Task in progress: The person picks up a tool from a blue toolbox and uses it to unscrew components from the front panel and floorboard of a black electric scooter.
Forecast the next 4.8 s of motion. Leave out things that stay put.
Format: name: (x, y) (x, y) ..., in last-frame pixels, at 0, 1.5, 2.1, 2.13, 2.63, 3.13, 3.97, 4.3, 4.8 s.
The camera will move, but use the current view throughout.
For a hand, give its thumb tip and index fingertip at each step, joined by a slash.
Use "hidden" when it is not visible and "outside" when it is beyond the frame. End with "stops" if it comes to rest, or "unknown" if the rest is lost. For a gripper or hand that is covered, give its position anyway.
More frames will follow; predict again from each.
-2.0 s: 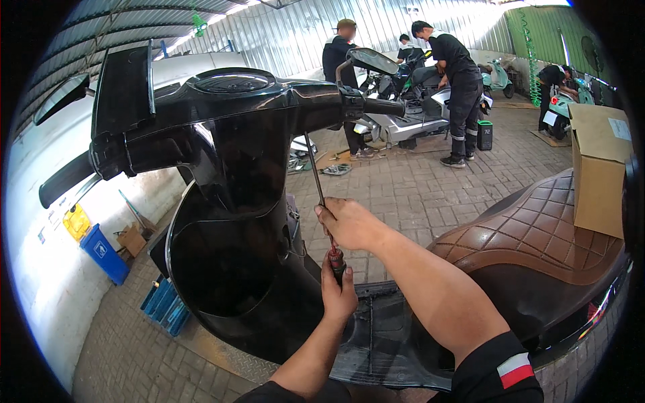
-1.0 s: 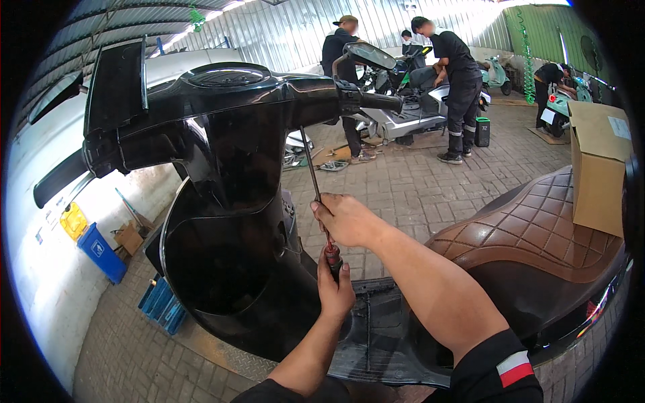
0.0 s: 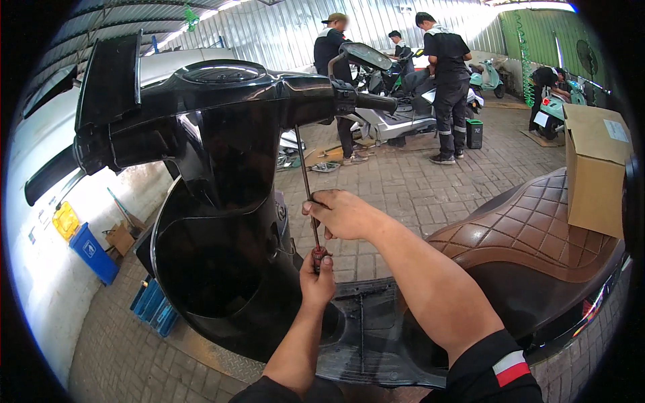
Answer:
long screwdriver with red and black handle: (309, 201) (330, 210) (328, 209) (327, 210) stops
left hand: (328, 255)/(329, 253) (328, 269)/(347, 267) (343, 271)/(332, 263) (342, 272)/(334, 263) (345, 275)/(328, 267) (319, 266)/(349, 265) (317, 270)/(340, 271) (332, 279)/(336, 276) (318, 273)/(338, 270)
right hand: (309, 205)/(315, 213) (321, 204)/(325, 215) (316, 202)/(323, 214) (316, 203)/(323, 215) (315, 201)/(320, 215) (315, 202)/(323, 214) stops

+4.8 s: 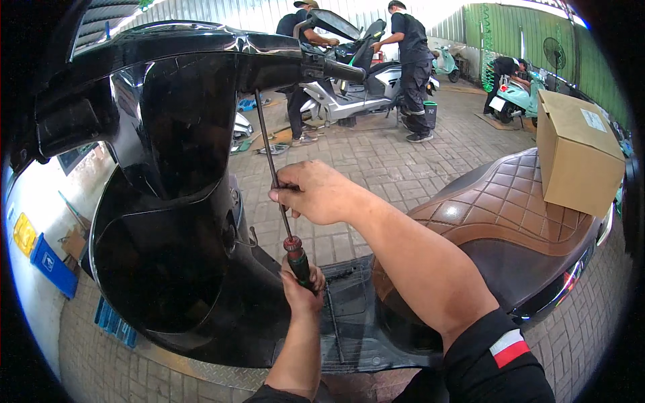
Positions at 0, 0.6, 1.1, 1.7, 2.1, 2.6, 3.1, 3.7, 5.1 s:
left hand: (279, 264)/(301, 258) (277, 262)/(303, 261) (278, 260)/(304, 270) (276, 264)/(304, 268) (285, 271)/(295, 262) (273, 264)/(294, 269) (280, 260)/(311, 269) (296, 269)/(302, 266) (273, 272)/(309, 287)
right hand: (273, 195)/(285, 195) (273, 198)/(284, 204) (269, 202)/(283, 207) (269, 203)/(281, 199) (267, 201)/(284, 202) (268, 202)/(283, 204) (268, 207)/(280, 210) stops

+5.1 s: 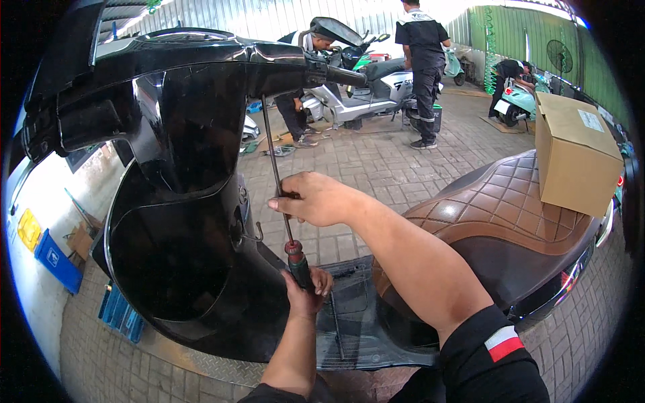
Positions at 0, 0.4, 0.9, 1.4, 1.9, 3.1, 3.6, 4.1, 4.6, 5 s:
long screwdriver with red and black handle: (281, 197) (291, 194) (287, 191) (286, 189) (293, 190) (307, 218) (382, 234) (439, 242) (442, 242) (374, 317)
left hand: (279, 266)/(313, 283) (308, 262)/(299, 256) (304, 256)/(296, 247) (302, 251)/(299, 241) (304, 236)/(296, 229) (318, 250)/(323, 252) (293, 315)/(296, 309) (315, 340)/(312, 333) (327, 312)/(321, 308) (340, 342)/(328, 339)
right hand: (274, 204)/(292, 205) (280, 201)/(302, 196) (281, 197)/(300, 195) (279, 193)/(296, 192) (278, 193)/(303, 191) (301, 223)/(314, 221) (374, 243)/(377, 246) (450, 217)/(437, 240) (451, 220)/(436, 244) (364, 284)/(358, 296)

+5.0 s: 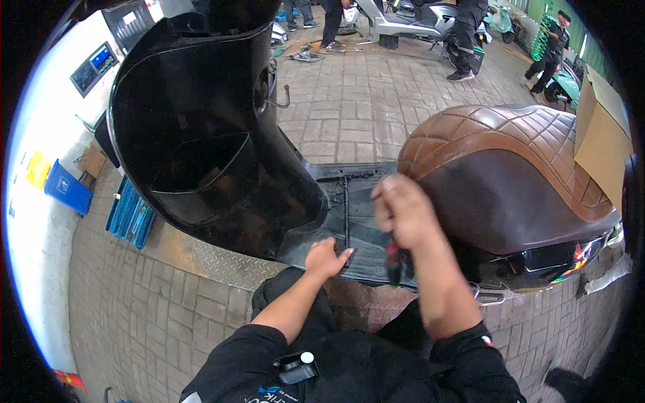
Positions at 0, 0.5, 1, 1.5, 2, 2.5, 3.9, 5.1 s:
long screwdriver with red and black handle: (391, 222) (376, 226) (343, 216) stops
black T-handle socket wrench: (347, 219) (334, 219) (300, 256) (300, 301) (335, 280) (331, 270) (253, 130) (234, 135)
left hand: (346, 248)/(334, 244) (335, 243)/(331, 243) (267, 293)/(266, 282) (252, 329)/(259, 314) unknown
right hand: (390, 180)/(380, 193) (372, 208)/(385, 194) (373, 237)/(362, 250) (362, 258)/(347, 261) (400, 256)/(390, 263) (392, 255)/(384, 259) (343, 179)/(322, 200) (301, 180)/(268, 197)

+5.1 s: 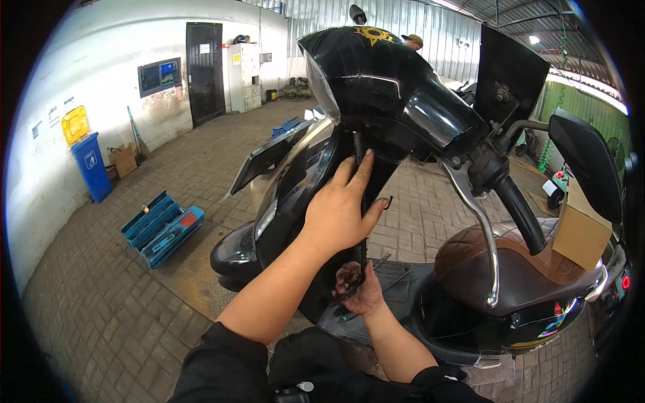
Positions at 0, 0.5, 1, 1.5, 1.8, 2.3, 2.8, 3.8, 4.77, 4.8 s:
black T-handle socket wrench: (362, 217) (359, 220) (368, 207) (369, 205) (367, 209) (374, 215) (359, 216) (366, 206) (366, 214) (365, 213)
left hand: (381, 203)/(368, 151) (380, 202)/(365, 149) (376, 273)/(367, 231) (374, 301)/(359, 277) (359, 286)/(356, 274) (373, 278)/(379, 260) (347, 284)/(350, 265) (368, 199)/(356, 190) (375, 199)/(364, 211) (375, 199)/(365, 210)
right hand: (372, 260)/(346, 266) (371, 259)/(342, 267) (369, 273)/(353, 264) (415, 256)/(393, 252) (416, 296)/(396, 307) (396, 271)/(383, 259) (361, 242)/(353, 246) (364, 230)/(358, 231) (365, 240)/(363, 238) (365, 241)/(362, 240)

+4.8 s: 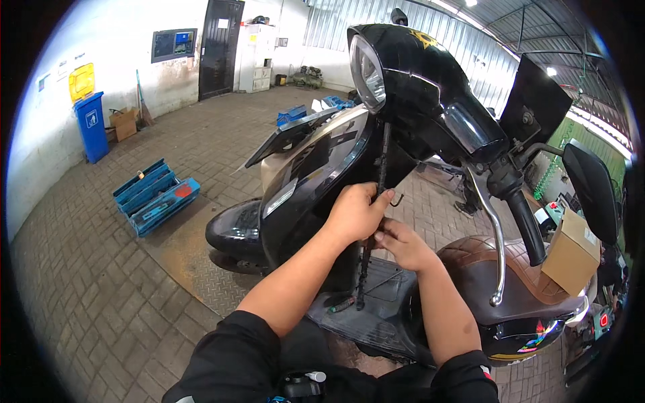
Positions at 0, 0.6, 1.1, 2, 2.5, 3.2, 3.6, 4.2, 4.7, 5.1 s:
left hand: (389, 194)/(377, 204) (385, 191)/(370, 199) (388, 198)/(372, 206) (385, 200)/(384, 198) (387, 199)/(374, 204) (385, 192)/(379, 191) (386, 200)/(372, 203) (389, 190)/(371, 199) (394, 190)/(378, 193) (384, 182)/(383, 185)

